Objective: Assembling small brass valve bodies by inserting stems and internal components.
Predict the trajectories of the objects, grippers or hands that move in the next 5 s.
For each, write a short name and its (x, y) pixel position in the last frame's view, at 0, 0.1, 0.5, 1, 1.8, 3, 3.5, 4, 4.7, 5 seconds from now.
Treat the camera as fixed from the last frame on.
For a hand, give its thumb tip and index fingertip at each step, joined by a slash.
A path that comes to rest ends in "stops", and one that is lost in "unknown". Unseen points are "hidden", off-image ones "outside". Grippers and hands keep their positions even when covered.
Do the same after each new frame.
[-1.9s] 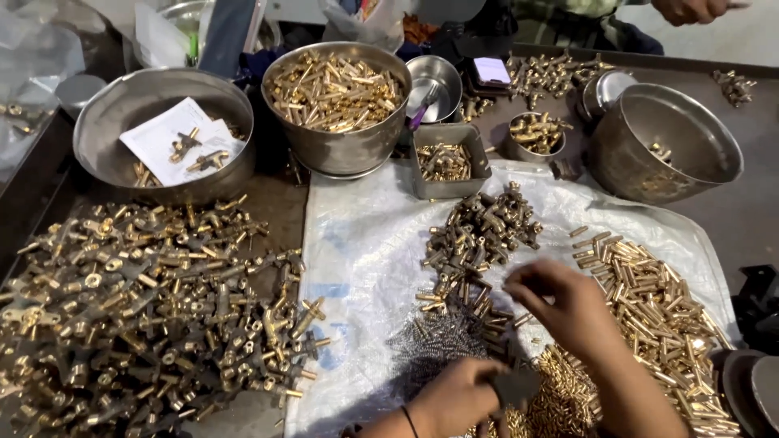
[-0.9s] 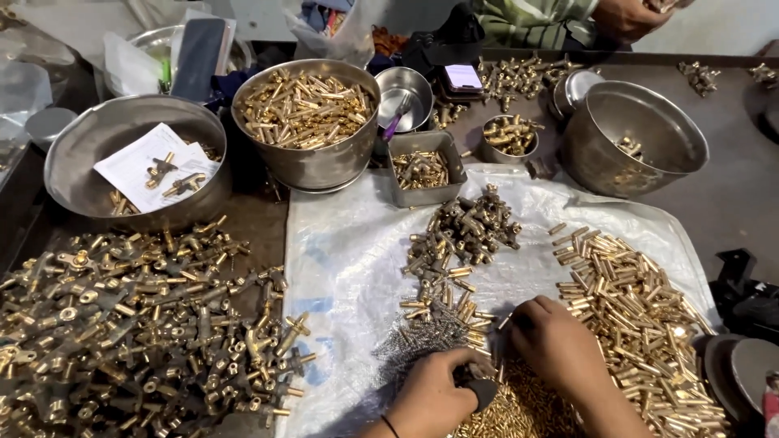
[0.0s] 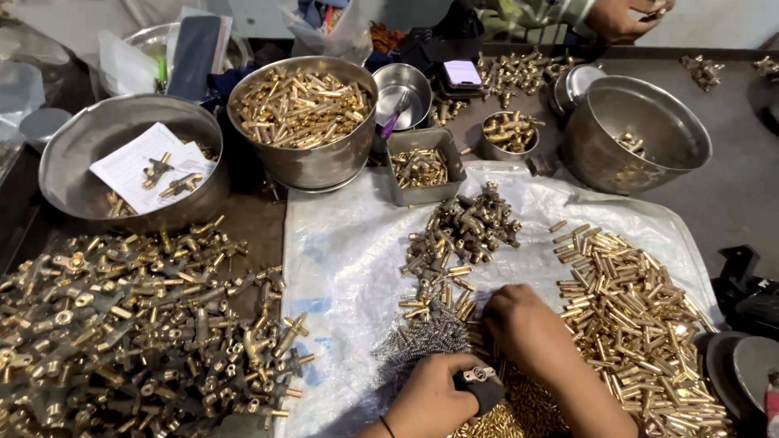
first bunch of brass valve bodies: (478, 375) (477, 371) (470, 363) (475, 370) (469, 378) (453, 382) (470, 377) (447, 336) (469, 362) (465, 370)
small brass stem: hidden hidden (496, 325) (483, 364) hidden hidden hidden hidden hidden hidden
left hand: (495, 389)/(490, 383) (486, 389)/(491, 377) (481, 383)/(489, 372) (492, 389)/(489, 378) (469, 361)/(483, 363) (454, 334)/(471, 364) (474, 349)/(485, 356) (466, 353)/(453, 321) (484, 381)/(484, 362) (486, 387)/(487, 366)
right hand: (489, 321)/(487, 308) (485, 333)/(488, 317) (504, 324)/(497, 307) (498, 357)/(489, 356) (526, 343)/(523, 326) (478, 376)/(474, 350) (478, 264)/(473, 248) (469, 330)/(468, 312) (505, 368)/(496, 351) (485, 377)/(486, 365)

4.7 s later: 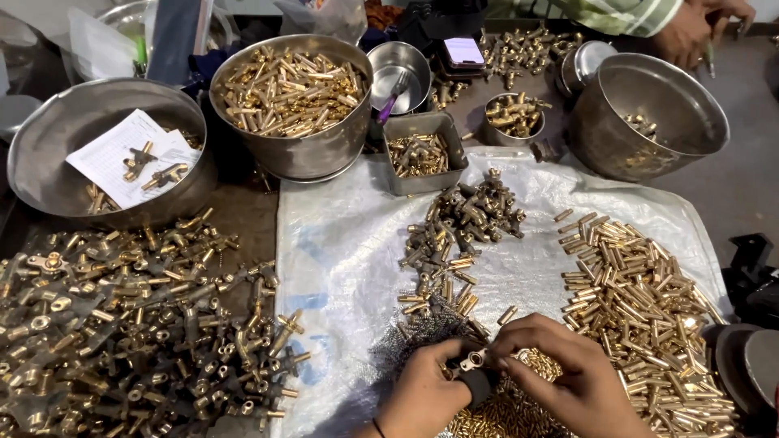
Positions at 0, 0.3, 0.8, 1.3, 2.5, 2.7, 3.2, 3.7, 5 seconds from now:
first bunch of brass valve bodies: (471, 360) (467, 368) (460, 354) (471, 365) (476, 368) (469, 375) (467, 376) (445, 378) hidden
left hand: (486, 380)/(487, 359) (489, 387)/(489, 365) (480, 370)/(487, 355) (493, 381)/(490, 365) (493, 386)/(495, 374) (470, 360)/(485, 359) (469, 353)/(483, 359) (444, 331)/(464, 355) (91, 292)/(43, 264)
right hand: (508, 369)/(499, 352) (487, 378)/(488, 366) (507, 337)/(502, 314) (505, 347)/(494, 331) (493, 356)/(486, 332) (500, 352)/(494, 318) (528, 346)/(521, 329) (487, 376)/(479, 347) (478, 376)/(483, 359)

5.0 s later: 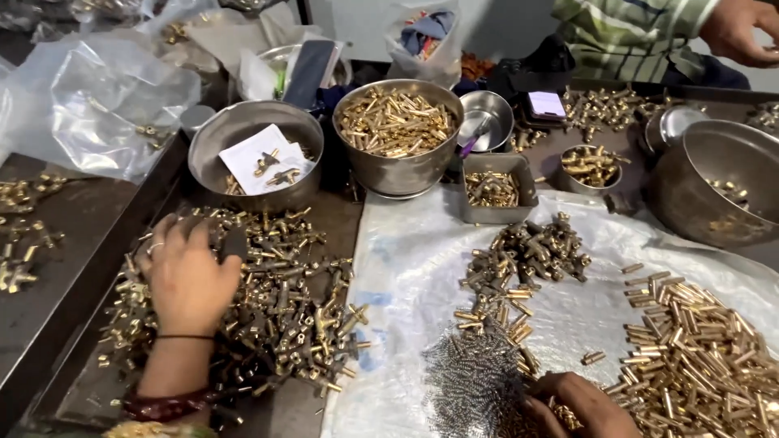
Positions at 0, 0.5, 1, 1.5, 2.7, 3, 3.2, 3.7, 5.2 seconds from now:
second bunch of brass valve bodies: hidden (473, 283) (472, 274) (452, 254) (471, 285) (525, 406) (527, 422) (503, 332) (521, 383)
left hand: (233, 250)/(209, 224) (470, 289)/(468, 267) (464, 290)/(463, 268) (447, 260)/(457, 247) (466, 289)/(481, 283) (540, 425)/(543, 406) outside/(553, 436) (538, 362)/(536, 344) (533, 411)/(551, 403)
right hand: (526, 405)/(533, 390) (538, 310)/(543, 290) (510, 319)/(508, 289) (525, 311)/(527, 285) (527, 310)/(528, 289) (517, 328)/(500, 301) (515, 323)/(513, 311) (534, 314)/(528, 289) (521, 312)/(518, 302)

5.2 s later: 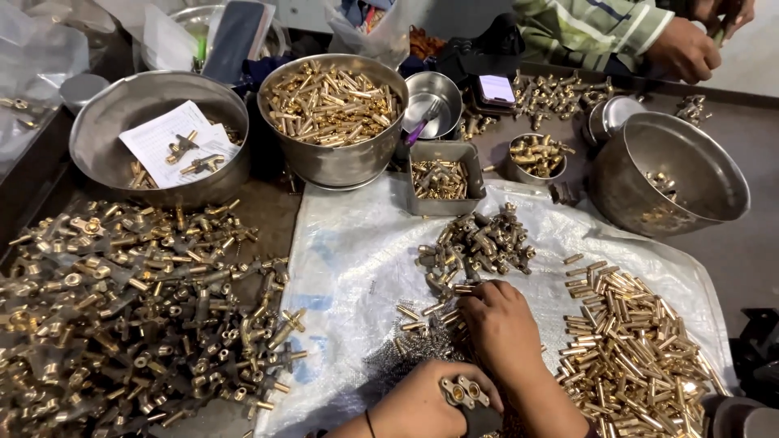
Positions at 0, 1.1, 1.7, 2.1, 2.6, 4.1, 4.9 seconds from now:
second bunch of brass valve bodies: (465, 392) (464, 391) (471, 408) (475, 419) (451, 383) (463, 385) (459, 404)
right hand: (466, 312)/(463, 302) (491, 332)/(482, 321) (405, 302)/(403, 299) (441, 312)/(435, 298) (464, 388)/(461, 382) (483, 378)/(480, 369) (499, 352)/(487, 341)

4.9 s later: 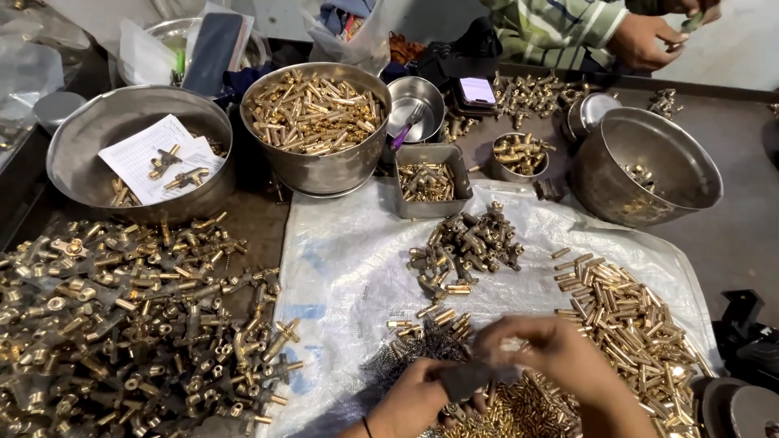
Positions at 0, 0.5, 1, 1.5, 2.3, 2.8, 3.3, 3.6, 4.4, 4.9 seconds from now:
second bunch of brass valve bodies: (460, 405) (452, 405) (444, 369) (436, 362) (440, 370) (431, 362) (440, 370) (438, 366) (440, 371) (433, 364)
left hand: (472, 368)/(479, 401) (468, 363)/(474, 398) (447, 334)/(458, 378) (432, 326)/(453, 359) (440, 339)/(453, 350) (417, 318)/(447, 360) (427, 319)/(455, 371) (424, 319)/(455, 368) (425, 319)/(453, 367) (414, 320)/(447, 363)
right hand: (497, 350)/(484, 340) (475, 298)/(471, 283) (477, 294)/(472, 281) (478, 321)/(476, 309) (454, 371)/(460, 360) (611, 298)/(706, 282) (568, 330)/(579, 305) (548, 330)/(554, 314) (539, 221)/(578, 185) (480, 334)/(494, 338)

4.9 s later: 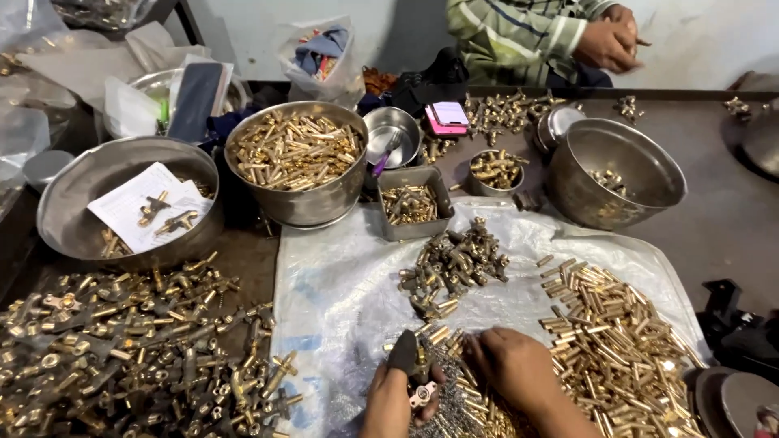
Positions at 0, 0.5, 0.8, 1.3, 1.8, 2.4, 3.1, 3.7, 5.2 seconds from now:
second bunch of brass valve bodies: (422, 380) (424, 381) (423, 380) (422, 381) (426, 385) (424, 388) (428, 386) (435, 392) (418, 378)
small brass stem: hidden hidden hidden hidden hidden hidden (511, 347) (449, 380) hidden
left hand: (401, 338)/(436, 378) (404, 344)/(436, 375) (404, 339)/(438, 378) (407, 335)/(440, 381) (412, 342)/(441, 385) (412, 343)/(439, 386) (417, 342)/(445, 382) (421, 348)/(443, 375) (408, 354)/(420, 347)
right hand: (468, 345)/(482, 348) (460, 345)/(470, 345) (484, 327)/(505, 302) (637, 411)/(645, 386) (453, 388)/(457, 378) (456, 388)/(464, 387) (522, 356)/(518, 337) (465, 383)/(454, 368) (460, 379)/(451, 358)

